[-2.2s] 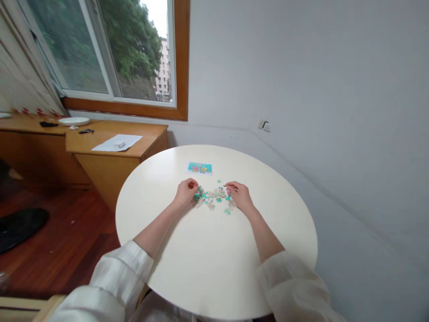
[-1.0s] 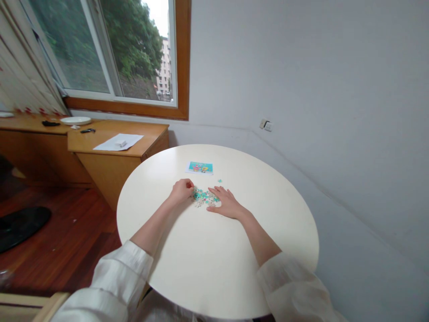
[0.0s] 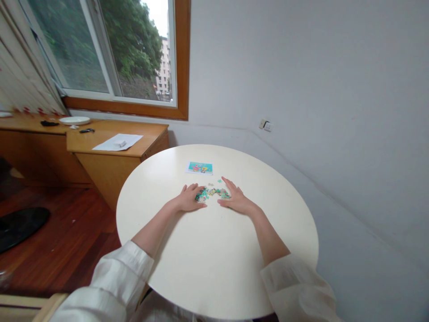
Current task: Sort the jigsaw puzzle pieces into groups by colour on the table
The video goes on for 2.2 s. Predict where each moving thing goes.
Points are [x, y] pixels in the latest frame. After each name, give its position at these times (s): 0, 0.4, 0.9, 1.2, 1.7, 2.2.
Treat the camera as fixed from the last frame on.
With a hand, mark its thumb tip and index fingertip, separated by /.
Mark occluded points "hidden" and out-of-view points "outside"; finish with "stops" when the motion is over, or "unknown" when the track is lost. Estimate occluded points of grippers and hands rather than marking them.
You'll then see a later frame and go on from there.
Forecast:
left hand: [205, 206]/[204, 188] [203, 196]/[210, 191] [197, 190]/[204, 187] [197, 187]/[199, 181] [192, 179]/[193, 176] [189, 172]/[198, 176]

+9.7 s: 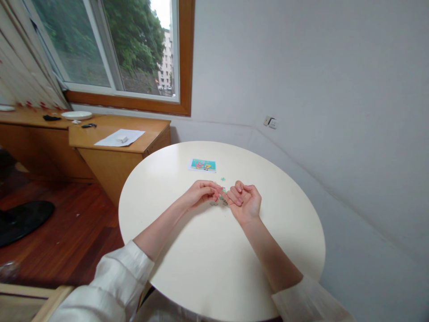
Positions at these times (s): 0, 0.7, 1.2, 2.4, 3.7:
left hand: [218, 192]/[221, 191] [219, 187]/[219, 188] [220, 182]/[220, 186] outside unknown
right hand: [243, 185]/[244, 194] [231, 198]/[232, 209] [234, 193]/[233, 204] [298, 158]/[299, 160] [295, 155]/[295, 157]

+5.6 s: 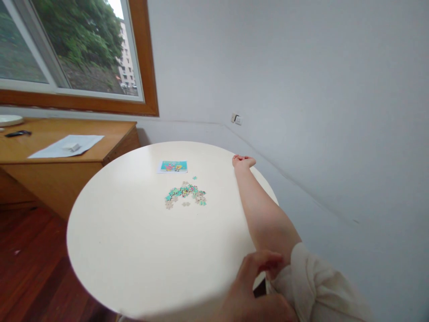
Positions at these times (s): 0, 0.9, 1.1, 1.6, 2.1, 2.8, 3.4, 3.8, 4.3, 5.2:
pile of jigsaw puzzle pieces: [186, 193] [186, 193] [186, 193] [185, 189] [187, 188] [179, 188] [191, 188] [191, 184] [186, 179] [189, 180]
left hand: outside/[287, 290] [276, 311]/[278, 300] [200, 203]/[202, 201] [178, 195]/[179, 189] [181, 186]/[181, 185] [167, 195]/[170, 192] [160, 183]/[163, 182] [167, 190]/[168, 190] [184, 189]/[186, 180] [170, 203]/[172, 196]
right hand: [247, 156]/[247, 159] [247, 158]/[248, 160] [234, 158]/[234, 162] [191, 192]/[191, 186] [197, 178]/[195, 179] [184, 192]/[183, 187] [174, 202]/[169, 195] [181, 196]/[177, 187] [188, 180]/[187, 175] [188, 206]/[186, 196]

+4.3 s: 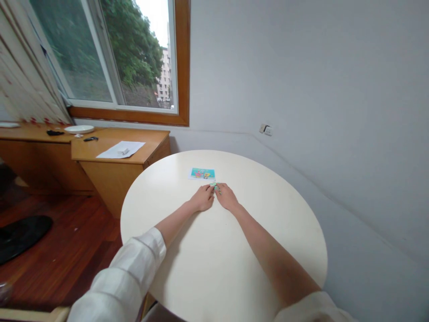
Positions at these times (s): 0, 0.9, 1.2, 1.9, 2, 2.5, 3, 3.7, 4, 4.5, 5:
turquoise jigsaw piece: hidden hidden hidden [203, 196] [203, 196] [203, 198] [202, 198] [201, 198] [195, 194] [189, 194] hidden
left hand: [213, 197]/[215, 188] [201, 209]/[202, 202] [196, 194]/[199, 192] [200, 198]/[202, 197] [199, 198]/[202, 197] [197, 199]/[203, 198] [197, 200]/[203, 198] [200, 200]/[204, 198] [194, 192]/[194, 193] [188, 194]/[189, 195] [193, 195]/[194, 194]
right hand: [217, 189]/[216, 183] [218, 215]/[215, 204] [204, 200]/[202, 192] [207, 198]/[204, 198] [208, 198]/[204, 198] [205, 201]/[202, 197] [207, 200]/[203, 198] [205, 201]/[202, 200] [206, 200]/[205, 199] [208, 201]/[206, 200] [209, 196]/[210, 203]

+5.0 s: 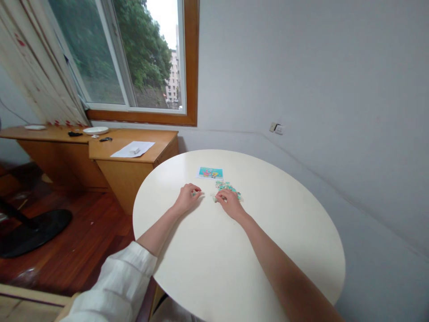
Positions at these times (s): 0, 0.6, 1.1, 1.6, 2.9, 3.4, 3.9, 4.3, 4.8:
turquoise jigsaw piece: hidden [209, 197] [199, 192] [194, 193] hidden hidden hidden hidden hidden
dark green jigsaw piece: hidden hidden hidden hidden [212, 197] [208, 200] [206, 199] [205, 204] [205, 203]
left hand: [201, 194]/[201, 193] [208, 198]/[210, 196] [196, 192]/[195, 191] [192, 191]/[192, 190] [200, 199]/[202, 199] [196, 194]/[199, 195] [195, 193]/[197, 194] [194, 192]/[197, 193] [206, 205]/[205, 202]
right hand: [217, 196]/[217, 202] [219, 193]/[216, 196] [218, 197]/[218, 196] [216, 196]/[213, 196] [215, 200]/[211, 198] [211, 205]/[206, 202] [210, 204]/[203, 202] [209, 201]/[203, 196] [219, 198]/[218, 196]

